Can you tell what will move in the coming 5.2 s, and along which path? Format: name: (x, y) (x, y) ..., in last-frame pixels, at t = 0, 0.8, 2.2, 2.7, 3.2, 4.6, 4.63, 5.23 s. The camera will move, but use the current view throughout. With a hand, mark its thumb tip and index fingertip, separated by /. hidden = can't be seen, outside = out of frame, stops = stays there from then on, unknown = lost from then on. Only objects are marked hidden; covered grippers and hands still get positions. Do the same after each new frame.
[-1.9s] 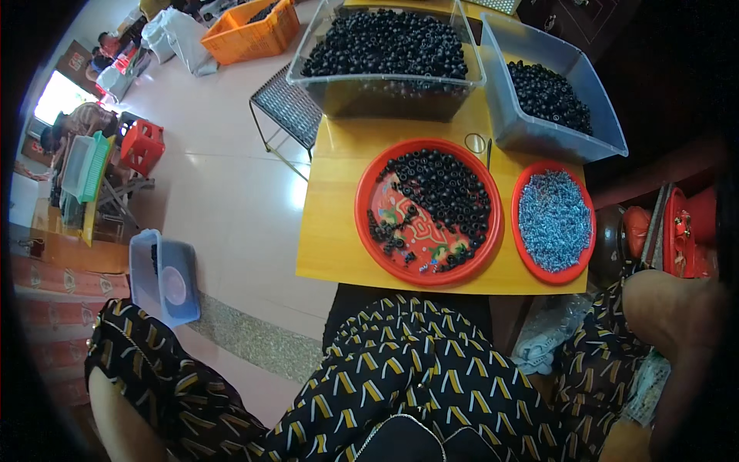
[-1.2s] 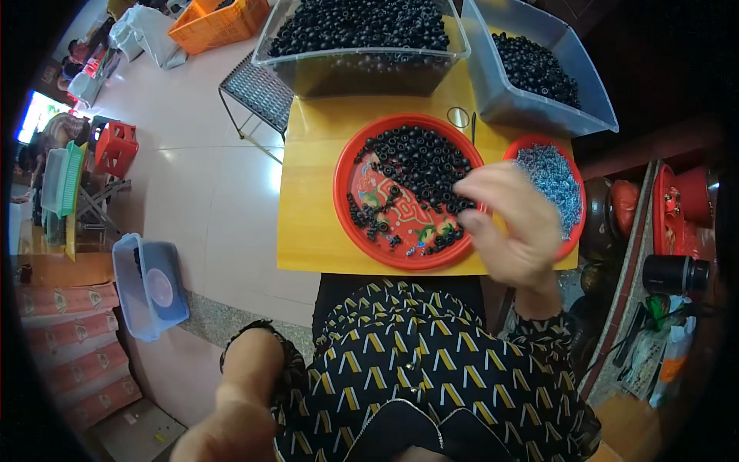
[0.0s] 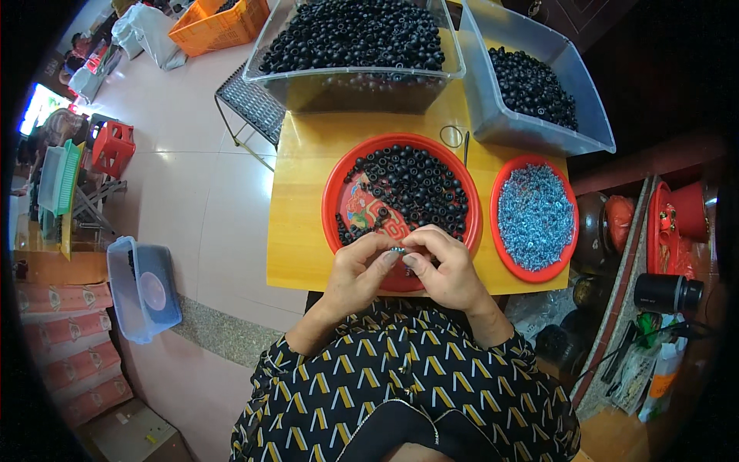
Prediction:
small metal spring: (397, 251) (406, 246) (402, 254) (402, 254) (403, 253) (412, 245) (412, 245) (402, 249)

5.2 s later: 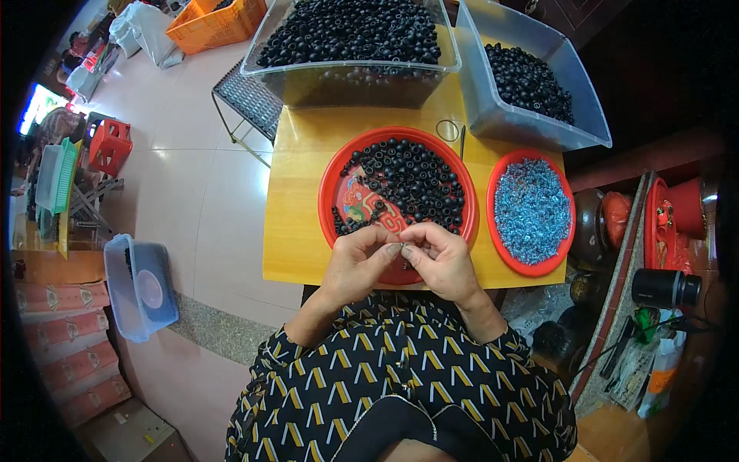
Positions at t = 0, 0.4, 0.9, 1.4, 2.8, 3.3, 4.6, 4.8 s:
small metal spring: (400, 241) (399, 240) (408, 240) (414, 236) (380, 262) (380, 257) hidden hidden
round black plastic bead: hidden hidden hidden hidden hidden (377, 258) (360, 246) (371, 247)
left hand: (398, 247)/(399, 244) (392, 243)/(396, 240) (386, 237)/(387, 241) (377, 210)/(377, 200) (379, 273)/(381, 258) (373, 260)/(378, 251) (350, 248)/(358, 236) (362, 249)/(370, 237)
right hand: (404, 251)/(401, 237) (406, 244)/(398, 238) (412, 244)/(405, 234) (419, 240)/(412, 231) (394, 269)/(387, 260) (388, 264)/(384, 251) (383, 225)/(377, 218) (383, 238)/(377, 240)

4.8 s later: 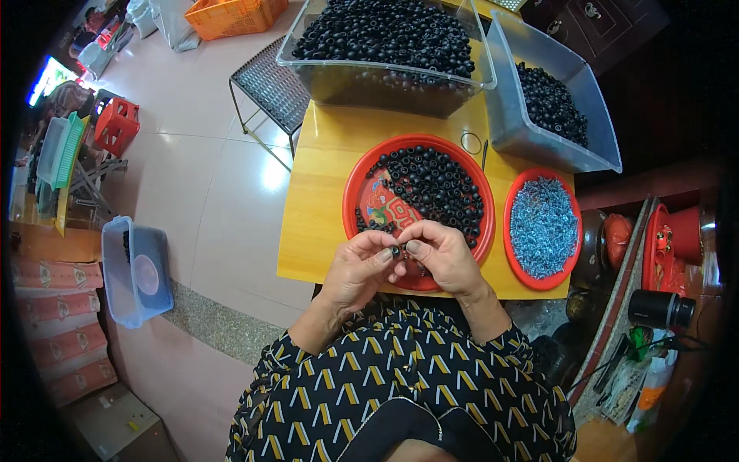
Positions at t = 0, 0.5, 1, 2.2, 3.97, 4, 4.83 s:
round black plastic bead: (395, 252) (396, 247) (400, 254) (411, 281) hidden hidden hidden
small black plastic plunger: hidden (428, 241) (416, 251) hidden hidden hidden hidden
round black plastic bead: hidden hidden hidden hidden (380, 246) (381, 245) (400, 268)
left hand: (386, 253)/(394, 242) (389, 254)/(393, 236) (399, 263)/(398, 243) (412, 289)/(415, 277) (379, 253)/(383, 238) (379, 252)/(383, 236) (397, 276)/(398, 262)
right hand: (407, 243)/(400, 245) (432, 238)/(421, 232) (424, 251)/(419, 241) (418, 281)/(407, 279) (413, 256)/(411, 247) (414, 255)/(410, 244) (407, 273)/(407, 266)

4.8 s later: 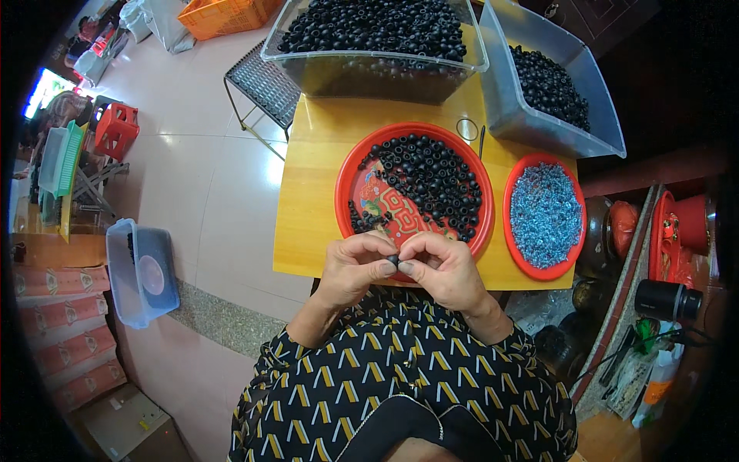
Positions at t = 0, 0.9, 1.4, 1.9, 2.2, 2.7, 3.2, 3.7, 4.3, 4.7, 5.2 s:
round black plastic bead: (394, 260) (369, 238) (375, 239) (392, 244) (393, 247) (395, 252) (400, 259) (408, 256) hidden hidden hidden
small black plastic plunger: hidden hidden (410, 228) (416, 238) (412, 242) (404, 252) hidden hidden hidden hidden hidden
left hand: (391, 268)/(392, 254) (361, 241)/(365, 224) (368, 243)/(372, 229) (389, 251)/(392, 232) (391, 257)/(393, 235) (393, 262)/(394, 243) (399, 264)/(399, 253) (407, 262)/(409, 243) (367, 213)/(368, 203) (411, 217)/(419, 203) (357, 227)/(355, 215)
right hand: (401, 265)/(401, 257) (406, 198)/(410, 195) (411, 232)/(413, 229) (421, 239)/(414, 230) (418, 242)/(411, 235) (408, 253)/(407, 245) (409, 259)/(396, 252) (415, 253)/(409, 254) (435, 204)/(435, 196) (445, 208)/(446, 200) (430, 260)/(417, 253)

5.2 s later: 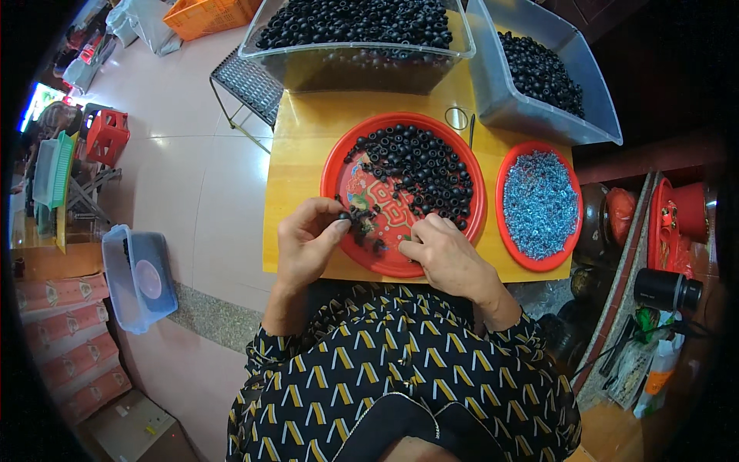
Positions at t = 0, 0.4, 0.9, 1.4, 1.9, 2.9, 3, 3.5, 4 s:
round black plastic bead: (344, 217) (356, 229) (369, 240) (384, 259) (358, 239) (379, 245) (380, 244) (386, 254) (420, 200)
left hand: (344, 223)/(342, 211) (352, 235)/(355, 215) (364, 247)/(370, 228) (375, 264)/(381, 246) (351, 247)/(356, 228) (379, 254)/(380, 237) (379, 253)/(380, 236) (384, 260)/(384, 246) (375, 250)/(370, 220)
right hand: (421, 255)/(408, 247) (416, 257)/(411, 252) (399, 248)/(394, 237) (388, 262)/(389, 247) (386, 211)/(382, 206) (393, 244)/(391, 236) (393, 244)/(391, 235) (394, 255)/(379, 246) (443, 198)/(428, 189)

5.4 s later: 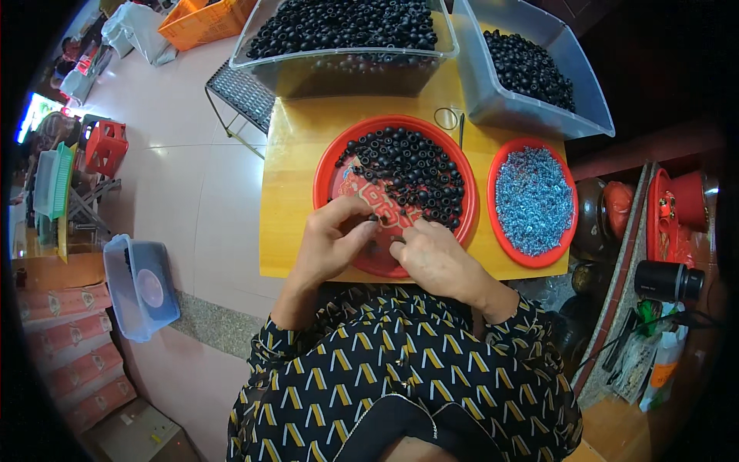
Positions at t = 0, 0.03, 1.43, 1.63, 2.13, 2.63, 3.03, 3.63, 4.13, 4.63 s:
round black plastic bead: (373, 218) (368, 221) (326, 228) (332, 231) (348, 236) (369, 238) (376, 243) (381, 252) (386, 249) hidden
left hand: (373, 225)/(373, 215) (369, 229)/(369, 219) (319, 231)/(326, 219) (323, 234)/(329, 220) (342, 241)/(348, 227) (367, 249)/(369, 227) (374, 255)/(373, 233) (382, 260)/(382, 244) (385, 253)/(388, 240) (360, 215)/(359, 203)
right hand: (410, 258)/(408, 255) (410, 258)/(408, 255) (383, 235)/(377, 223) (371, 236)/(372, 230) (385, 237)/(380, 229) (403, 233)/(394, 223) (393, 245)/(389, 233) (391, 254)/(380, 244) (392, 247)/(383, 248) (517, 142)/(498, 133)

